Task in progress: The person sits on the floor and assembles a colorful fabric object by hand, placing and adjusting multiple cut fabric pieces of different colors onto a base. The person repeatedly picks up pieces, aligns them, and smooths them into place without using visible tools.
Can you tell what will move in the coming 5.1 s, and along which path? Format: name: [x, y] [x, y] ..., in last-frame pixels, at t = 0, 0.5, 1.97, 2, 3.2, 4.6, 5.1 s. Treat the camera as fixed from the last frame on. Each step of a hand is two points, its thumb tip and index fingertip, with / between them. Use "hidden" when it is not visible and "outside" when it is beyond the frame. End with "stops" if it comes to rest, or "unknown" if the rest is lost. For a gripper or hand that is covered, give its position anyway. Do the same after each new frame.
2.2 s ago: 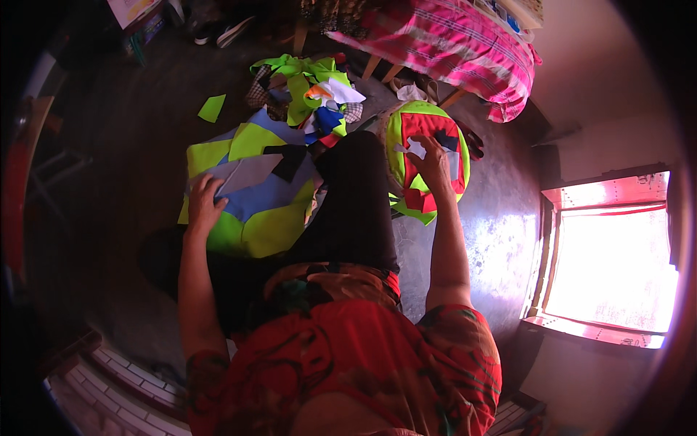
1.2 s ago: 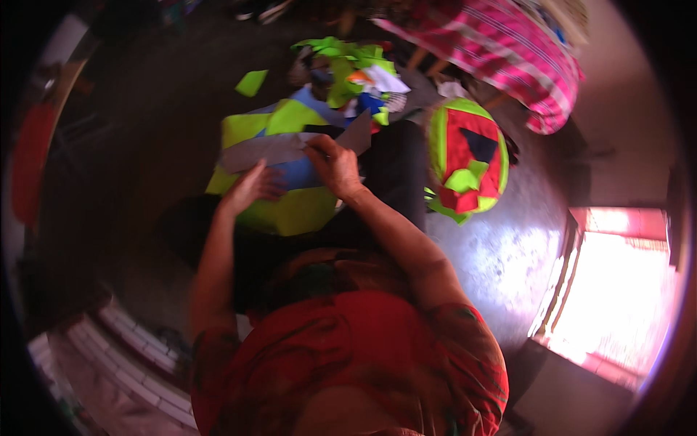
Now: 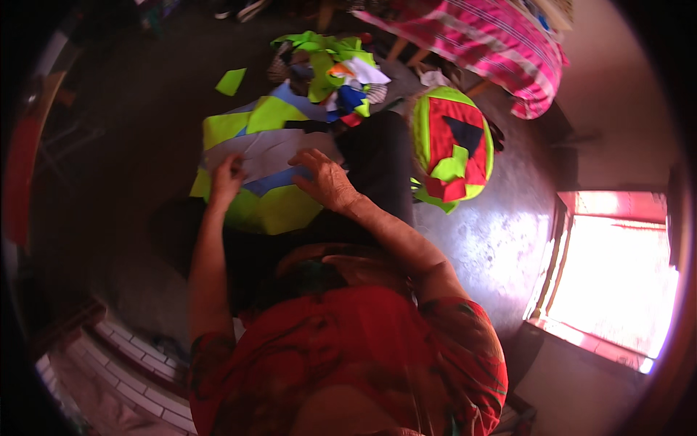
neon green fabric piece: [450, 166] [450, 166] [453, 139] [454, 139] [321, 169] [239, 195] [244, 195]
left hand: [243, 172]/[242, 158] [236, 166]/[235, 154] [240, 170]/[240, 158] [240, 170]/[241, 158] [250, 167]/[244, 146] [215, 173]/[204, 163] [243, 182]/[234, 168]
right hand: [303, 179]/[299, 162] [469, 177]/[478, 171] [448, 161]/[463, 145] [450, 161]/[464, 146] [340, 147]/[339, 138] [282, 184]/[276, 169] [277, 202]/[265, 186]

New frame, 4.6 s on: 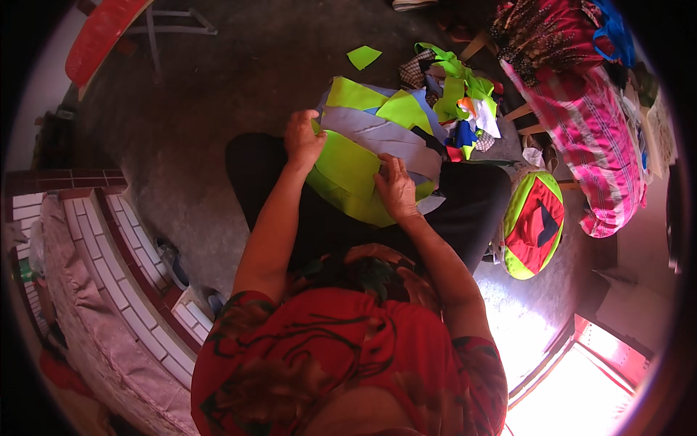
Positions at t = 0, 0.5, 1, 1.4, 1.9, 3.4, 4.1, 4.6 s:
neon green fabric piece: [348, 166] [355, 169] [366, 162] [365, 180] stops
red fabric piece: [530, 226] [530, 226] [530, 226] [530, 226] [533, 223] [381, 175] stops
left hand: [321, 130]/[316, 115] [344, 153]/[343, 137] [341, 155]/[338, 138] [339, 154]/[336, 139] [340, 153]/[338, 138] [367, 173]/[379, 158] [371, 158]/[378, 152] [375, 160]/[372, 160]
right hand: [380, 176]/[382, 160] [366, 189]/[364, 169] [362, 190]/[364, 165] [518, 196]/[527, 189] [525, 228]/[527, 234] [392, 188]/[400, 162] [385, 186]/[385, 178] [386, 183]/[393, 175]

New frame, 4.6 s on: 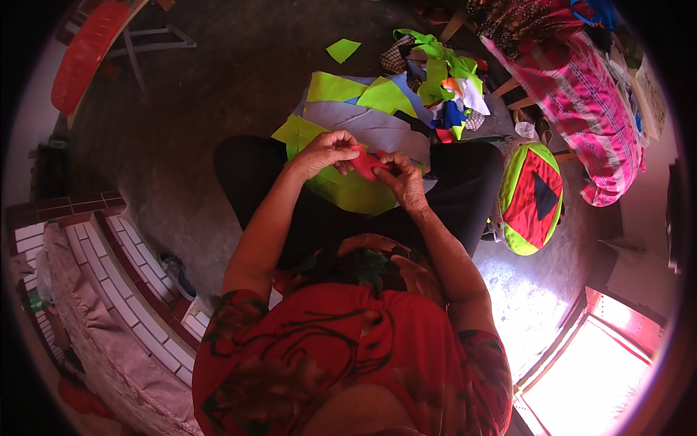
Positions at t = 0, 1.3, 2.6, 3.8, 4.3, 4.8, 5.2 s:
red fabric piece: [368, 162] [363, 166] [375, 165] [371, 168] [390, 167] stops
left hand: [359, 149]/[357, 150] [345, 157]/[353, 153] [357, 159]/[357, 153] [374, 139]/[370, 110] [372, 144]/[366, 116] [373, 150]/[366, 119] [374, 155]/[366, 126]
right hand: [374, 171]/[381, 163] [394, 170]/[402, 165] [385, 174]/[393, 166] [382, 173]/[387, 167] [422, 129]/[425, 120] [449, 121]/[453, 88] [450, 132]/[439, 93]

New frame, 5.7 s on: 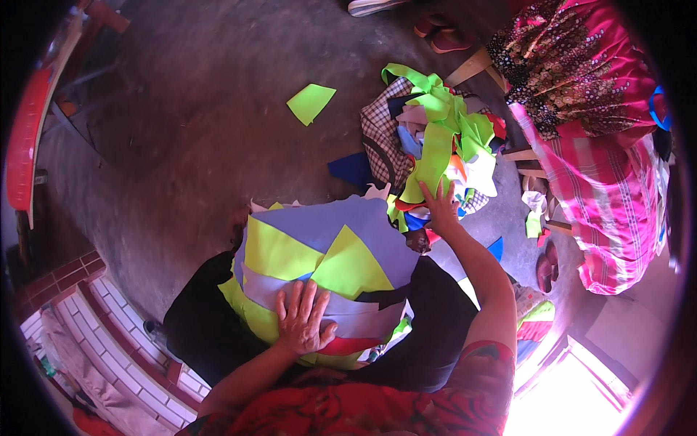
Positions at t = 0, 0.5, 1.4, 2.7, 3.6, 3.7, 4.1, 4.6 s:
bunch of multicolored fabric scraps: [446, 158] [446, 161] [453, 147] [447, 143] [562, 155] [596, 179] [615, 346] [509, 325]
left hand: [335, 324]/[322, 293] [333, 327]/[323, 299] [332, 325]/[319, 296] [335, 324]/[325, 294] [339, 306]/[331, 277] [337, 304]/[328, 275] [334, 298]/[326, 269] [327, 294]/[320, 268]
right hand: [429, 226]/[421, 182] [425, 206]/[414, 190] [466, 172]/[471, 149] [467, 160]/[477, 144] [618, 184]/[625, 149] [652, 214]/[662, 179] unknown

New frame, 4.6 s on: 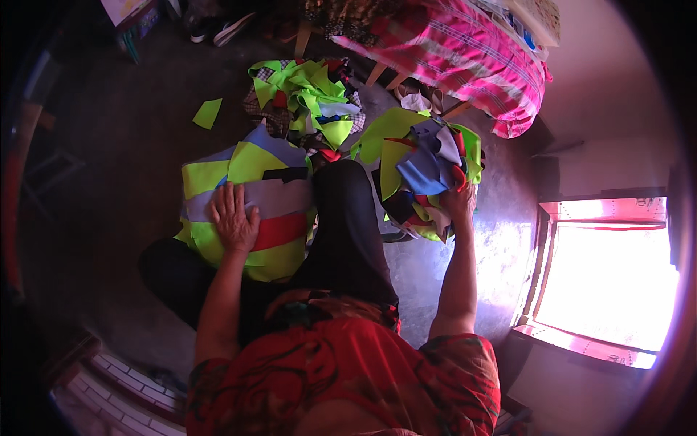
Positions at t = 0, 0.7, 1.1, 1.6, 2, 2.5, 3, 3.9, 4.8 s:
long neon green fabric strip: [472, 153] [480, 165] [483, 169] [504, 171] [439, 125] [269, 187] [253, 195] [243, 174] [247, 164]
left hand: [254, 209]/[239, 186] [254, 208]/[240, 185] [254, 207]/[239, 185] [252, 206]/[239, 185] [253, 207]/[238, 186] [258, 225]/[263, 209] [226, 225]/[232, 205] [183, 184]/[182, 180] [213, 191]/[212, 175]
right hand: [451, 187]/[454, 170] [454, 202]/[467, 172] [469, 188]/[484, 165] [518, 183]/[526, 168] [419, 149]/[441, 111] [268, 261]/[254, 215] [285, 196]/[265, 208] [310, 153]/[310, 145] [318, 166]/[314, 170]

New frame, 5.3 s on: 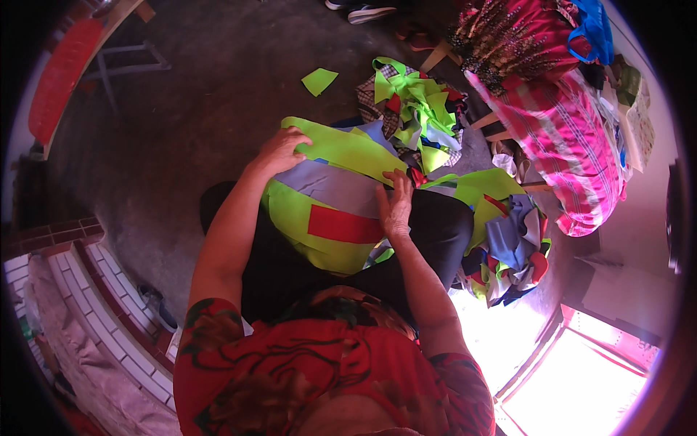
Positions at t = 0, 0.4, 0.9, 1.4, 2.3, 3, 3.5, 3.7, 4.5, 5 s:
long neon green fabric strip: [346, 150] [346, 149] [346, 150] [346, 150] [345, 149] [346, 149] [346, 148] [344, 149] [335, 143] [327, 145]
right hand: [378, 189]/[388, 174] [362, 199]/[377, 173] [359, 199]/[376, 172] [359, 200]/[376, 173] [359, 199]/[375, 173] [359, 199]/[376, 173] [359, 199]/[376, 172] [359, 199]/[376, 172] [357, 189]/[371, 155] [323, 189]/[323, 154]

